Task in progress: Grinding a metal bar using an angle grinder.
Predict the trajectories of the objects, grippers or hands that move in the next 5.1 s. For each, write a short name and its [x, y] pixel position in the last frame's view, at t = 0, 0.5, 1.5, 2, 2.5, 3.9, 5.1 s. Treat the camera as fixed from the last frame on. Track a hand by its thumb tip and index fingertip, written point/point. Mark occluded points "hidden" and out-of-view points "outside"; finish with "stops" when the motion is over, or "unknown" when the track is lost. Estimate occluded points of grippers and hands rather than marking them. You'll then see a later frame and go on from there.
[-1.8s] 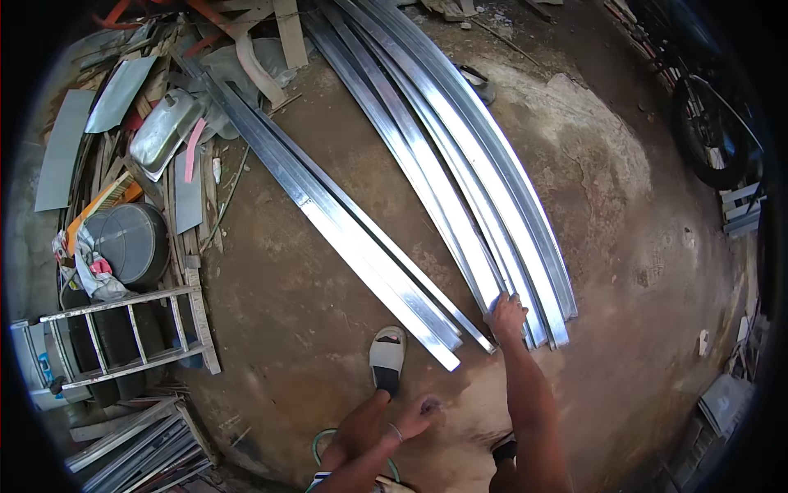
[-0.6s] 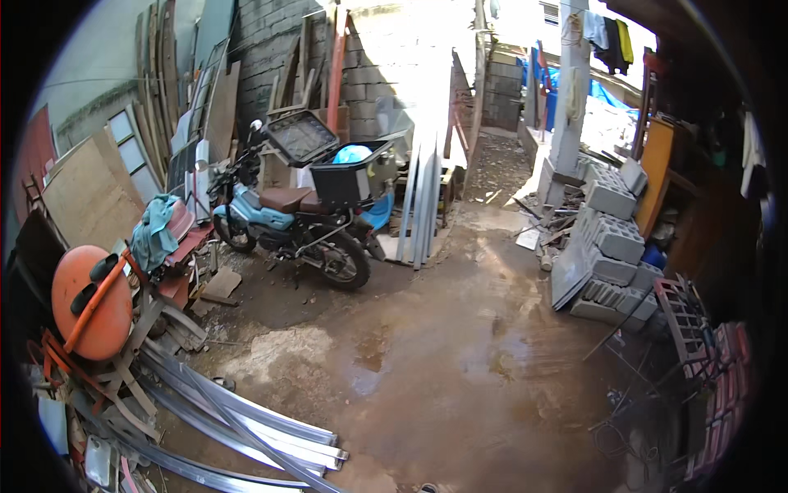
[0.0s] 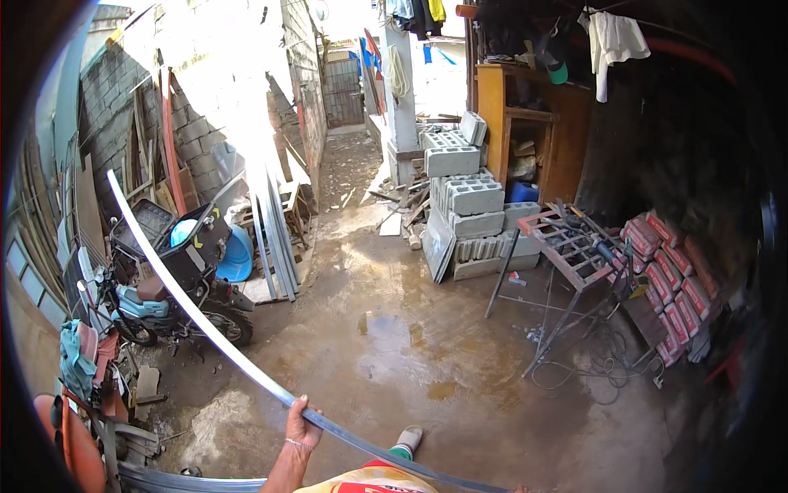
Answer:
long silver metal bar: [265, 382] [426, 282] [544, 234] [547, 216] [537, 216] [550, 224] [551, 224]
blue angle grinder: [606, 251] [606, 251] [606, 251] [606, 251] [603, 252] [613, 368] [613, 336]
left hand: [307, 398]/[303, 405] [469, 310]/[466, 313] [531, 224]/[524, 212] [557, 250]/[565, 240] [556, 257]/[565, 248] [564, 254]/[564, 251] [571, 259]/[567, 253]
right hand: outside/[519, 487] outside/[561, 492] [593, 339]/[605, 336] [577, 272]/[588, 265] [600, 260]/[616, 254] [605, 364]/[607, 372] [603, 330]/[613, 342]

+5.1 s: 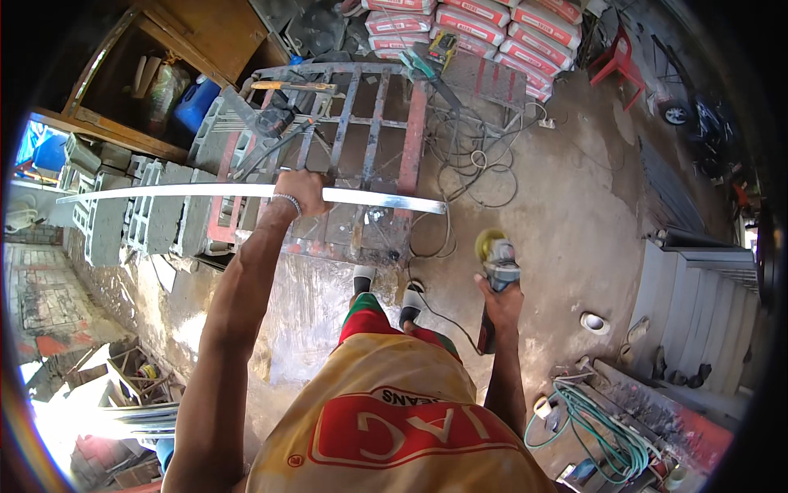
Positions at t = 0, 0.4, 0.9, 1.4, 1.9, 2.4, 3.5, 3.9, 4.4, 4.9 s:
long silver metal bar: [246, 190] [258, 190] [261, 189] [263, 186] [261, 188] [260, 179] stops
blue angle grinder: [500, 276] [472, 269] [469, 263] [473, 254] [465, 248] [491, 210] [480, 204] stops
right hand: [479, 279]/[502, 269] [451, 272]/[475, 262] [447, 267]/[477, 258] [448, 259]/[481, 253] [443, 256]/[480, 248] [467, 215]/[499, 212] [458, 213]/[494, 207] stops

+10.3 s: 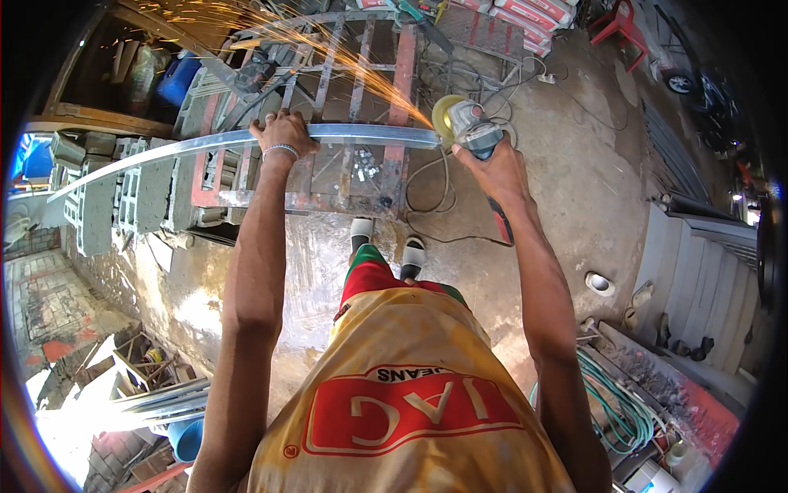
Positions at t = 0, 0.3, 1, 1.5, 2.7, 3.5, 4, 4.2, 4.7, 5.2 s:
blue angle grinder: [478, 138] [476, 138] [477, 138] [475, 141] [476, 149] stops
right hand: [455, 152]/[492, 142] [455, 151]/[494, 139] [453, 148]/[491, 142] [452, 153]/[492, 143] [452, 157]/[484, 153] [452, 168]/[485, 160] [454, 168]/[484, 163] [455, 171]/[483, 164] [455, 171]/[483, 163] [455, 163]/[487, 158]

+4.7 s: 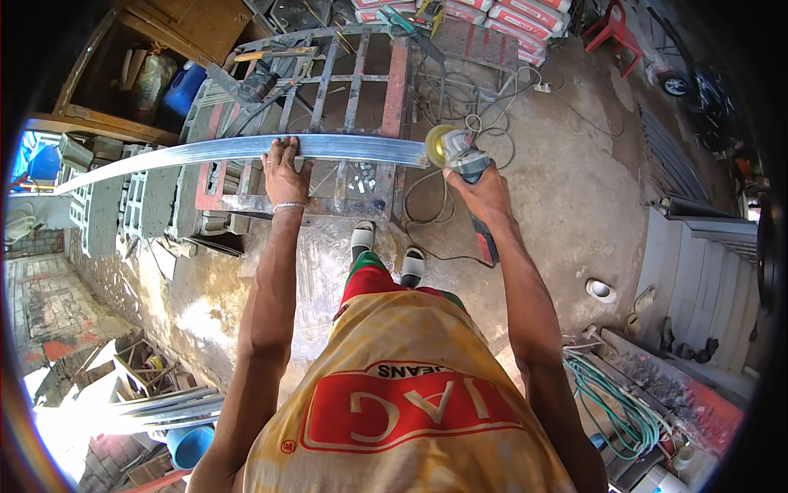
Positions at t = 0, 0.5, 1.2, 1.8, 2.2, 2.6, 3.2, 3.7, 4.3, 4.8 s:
blue angle grinder: [468, 164] [467, 158] [467, 149] [474, 149] [463, 152] [464, 153] [466, 155] [460, 159] [460, 164] [471, 185]
right hand: [446, 174]/[475, 167] [446, 167]/[478, 162] [443, 160]/[477, 154] [450, 153]/[474, 153] [440, 159]/[471, 152] [441, 161]/[472, 154] [442, 166]/[474, 158] [439, 168]/[470, 158] [439, 174]/[472, 164] [446, 187]/[473, 184]

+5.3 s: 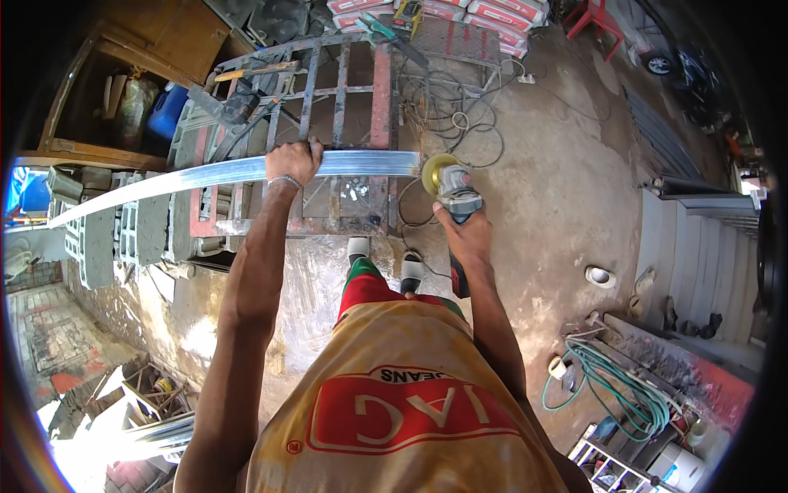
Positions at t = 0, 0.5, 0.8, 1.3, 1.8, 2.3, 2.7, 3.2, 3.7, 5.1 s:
blue angle grinder: [461, 202] [461, 188] [455, 190] [456, 184] [455, 182] [455, 185] [455, 185] [454, 179] [451, 185] [459, 165]
left hand: [316, 140]/[301, 157] [314, 140]/[300, 156] [315, 141]/[299, 156] [315, 140]/[300, 155] [314, 140]/[300, 155] [316, 141]/[300, 157] [315, 141]/[301, 156] [315, 140]/[302, 156] [316, 140]/[302, 156] [303, 140]/[294, 140]
right hand: [437, 206]/[467, 201] [438, 189]/[464, 186] [432, 193]/[459, 189] [433, 189]/[458, 186] [432, 187]/[458, 184] [432, 189]/[461, 185] [432, 191]/[463, 186] [432, 187]/[462, 185] [429, 191]/[462, 188] [433, 174]/[469, 168]

